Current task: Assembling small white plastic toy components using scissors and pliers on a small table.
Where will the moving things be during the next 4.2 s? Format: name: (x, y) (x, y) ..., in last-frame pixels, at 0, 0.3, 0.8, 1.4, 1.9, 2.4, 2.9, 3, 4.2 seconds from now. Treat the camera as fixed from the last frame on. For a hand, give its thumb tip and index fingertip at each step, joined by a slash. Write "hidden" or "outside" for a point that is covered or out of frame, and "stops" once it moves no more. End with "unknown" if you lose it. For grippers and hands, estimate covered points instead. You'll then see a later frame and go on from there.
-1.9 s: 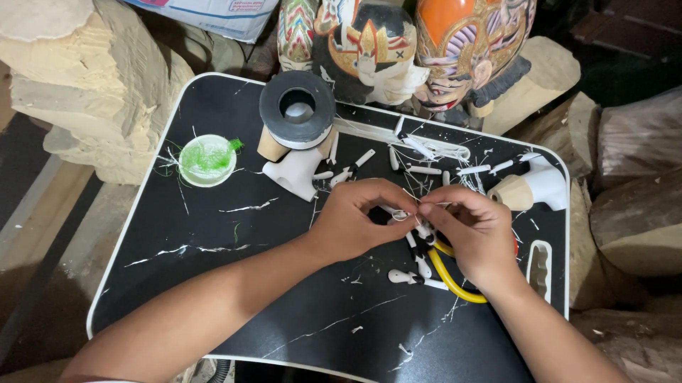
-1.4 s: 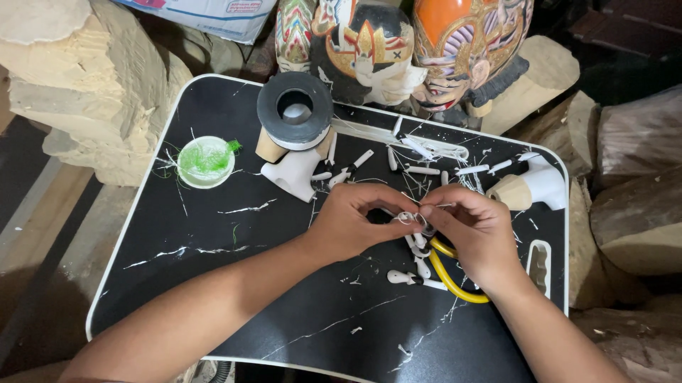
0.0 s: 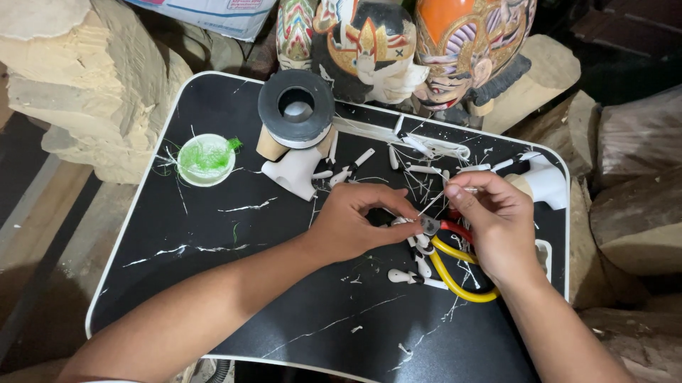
left hand: (421, 230)/(420, 213) (422, 229)/(419, 213) (425, 234)/(426, 215) (423, 238)/(427, 221) (423, 240)/(424, 227) (426, 242)/(430, 220) (424, 241)/(428, 223) (424, 241)/(428, 223) (420, 240)/(423, 210)
right hand: (451, 189)/(451, 184) (451, 188)/(451, 184) (450, 189)/(450, 185) (456, 191)/(458, 186) (455, 189)/(457, 186) (457, 187)/(458, 184) (464, 185)/(461, 183) (465, 185)/(462, 183) (417, 230)/(410, 202)

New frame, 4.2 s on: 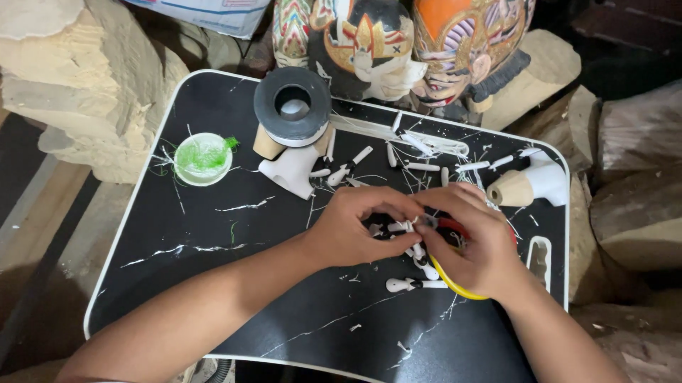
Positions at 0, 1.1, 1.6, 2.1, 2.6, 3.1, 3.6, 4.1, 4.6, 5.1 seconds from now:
red and yellow handled scissors: (441, 232) (441, 232) (437, 233) (435, 233) (437, 244) (452, 242) (471, 247) (471, 246) (454, 237) (452, 236)
jointed white puppet arm with string: (401, 226) (388, 205) (384, 200) (380, 200) (379, 199) (365, 189) (356, 179) (362, 181) stops
left hand: (419, 239)/(422, 208) (408, 201)/(409, 196) (400, 199)/(401, 198) (399, 199)/(400, 198) (397, 198)/(398, 197) (382, 184)/(380, 182) (369, 169)/(368, 167) (377, 172)/(376, 170) (383, 178)/(382, 177) (381, 177)/(380, 177)
right hand: (416, 229)/(409, 200) (447, 194)/(437, 191) (454, 260)/(447, 224) (447, 262)/(446, 221) (448, 274)/(448, 231) (442, 271)/(454, 252) (468, 284)/(468, 254) (471, 273)/(460, 255) (452, 261)/(452, 252) (445, 260)/(457, 258)

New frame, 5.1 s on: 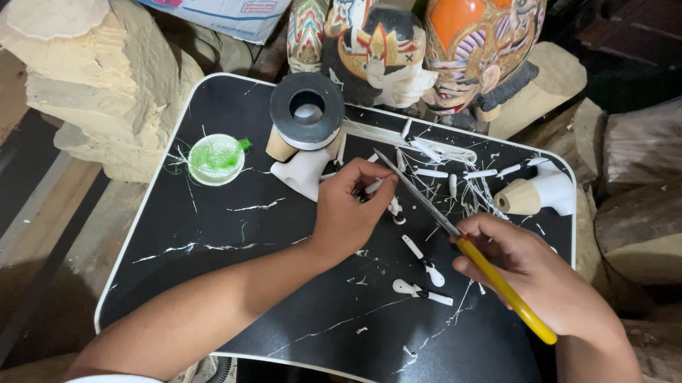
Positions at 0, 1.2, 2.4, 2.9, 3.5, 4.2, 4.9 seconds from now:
red and yellow handled scissors: (460, 239) (455, 228) (440, 232) (451, 237) stops
jointed white puppet arm with string: (374, 186) (396, 208) (411, 217) (416, 221) (427, 213) (432, 225) (431, 209)
left hand: (392, 180)/(390, 179) (418, 217)/(417, 200) (425, 229)/(422, 209) (426, 238)/(422, 210) (426, 223)/(431, 203) (431, 227)/(436, 217) (422, 215)/(426, 205)
right hand: (452, 263)/(465, 261) (439, 257)/(461, 223) (445, 251)/(448, 219) (424, 243)/(428, 213) (437, 221)/(447, 205) (427, 236)/(440, 218) (426, 234)/(431, 230)

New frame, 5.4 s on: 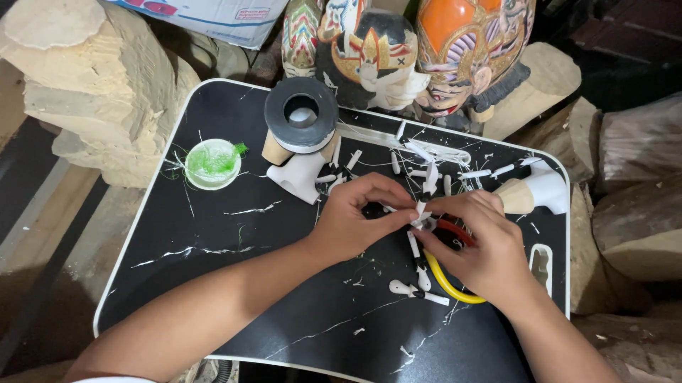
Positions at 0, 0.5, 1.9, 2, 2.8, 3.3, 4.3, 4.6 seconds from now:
white puppet torso with wooden base: (536, 191) (536, 191) (536, 191) (536, 191) (536, 191) (522, 190) (493, 200) (482, 208)
right hand: (415, 232)/(428, 212) (419, 236)/(429, 224) (413, 234)/(421, 229) (412, 232)/(422, 228) (466, 218)/(454, 206) (528, 205)/(522, 173) (519, 241)/(502, 186) (517, 234)/(502, 196)

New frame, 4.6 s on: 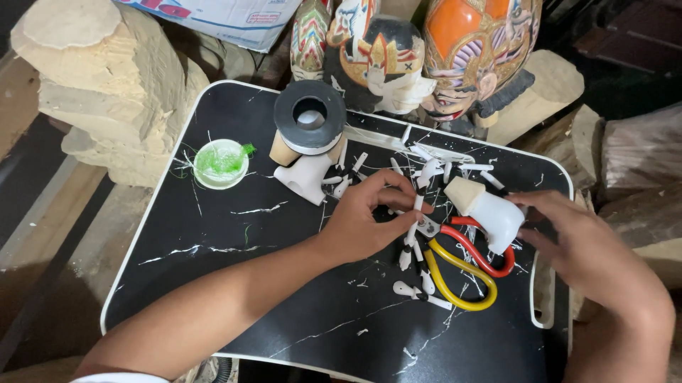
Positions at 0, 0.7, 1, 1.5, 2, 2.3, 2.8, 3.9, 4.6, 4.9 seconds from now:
jointed white puppet arm with string: (418, 209) (417, 207) (417, 207) (417, 210) (416, 210) (416, 209) (420, 209) (423, 212) (432, 224) (430, 226)
white puppet torso with wooden base: (487, 212) (499, 191) (544, 226) (464, 210) (456, 210) (453, 207) (480, 212) (465, 213) (467, 203) (467, 203)
left hand: (421, 217)/(412, 199) (419, 214)/(409, 198) (419, 214)/(410, 196) (418, 215)/(421, 180) (418, 216)/(419, 182) (418, 214)/(418, 182) (420, 218)/(424, 185) (424, 224)/(423, 194) (429, 243)/(433, 207) (434, 241)/(433, 204)
right hand: (521, 238)/(507, 200) (533, 217)/(550, 184) (607, 241)/(623, 206) (504, 195)/(503, 181) (494, 191)/(486, 177) (479, 195)/(487, 174) (482, 216)/(477, 162) (461, 206)/(479, 167) (443, 227)/(447, 214) (429, 232)/(437, 222)

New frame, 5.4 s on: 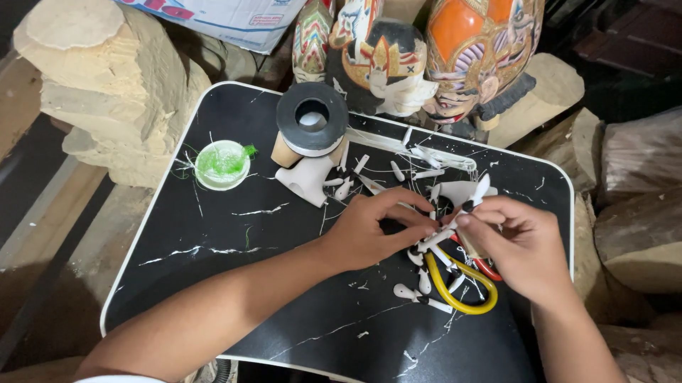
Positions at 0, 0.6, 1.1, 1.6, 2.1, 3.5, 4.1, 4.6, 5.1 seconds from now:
jointed white puppet arm with string: (452, 226) (518, 210) (515, 229) (501, 209) (492, 212) (469, 238) (460, 240) (456, 231) (467, 238)
white puppet torso with wooden base: (462, 199) (462, 199) (462, 199) (472, 214) (463, 218) (416, 210) (416, 215) (420, 219) (420, 224)
left hand: (429, 233)/(431, 211) (420, 224)/(428, 216) (415, 220)/(427, 215) (414, 218)/(427, 216) (417, 217)/(421, 192) (395, 203)/(405, 172) (399, 208)/(410, 178) (411, 216)/(421, 182) (420, 224)/(426, 184)
right hand: (460, 222)/(463, 227) (531, 195)/(523, 193) (507, 213)/(505, 185) (478, 194)/(499, 184) (464, 215)/(479, 178) (479, 223)/(473, 178) (468, 230)/(471, 178) (466, 218)/(491, 183) (469, 211)/(501, 192)

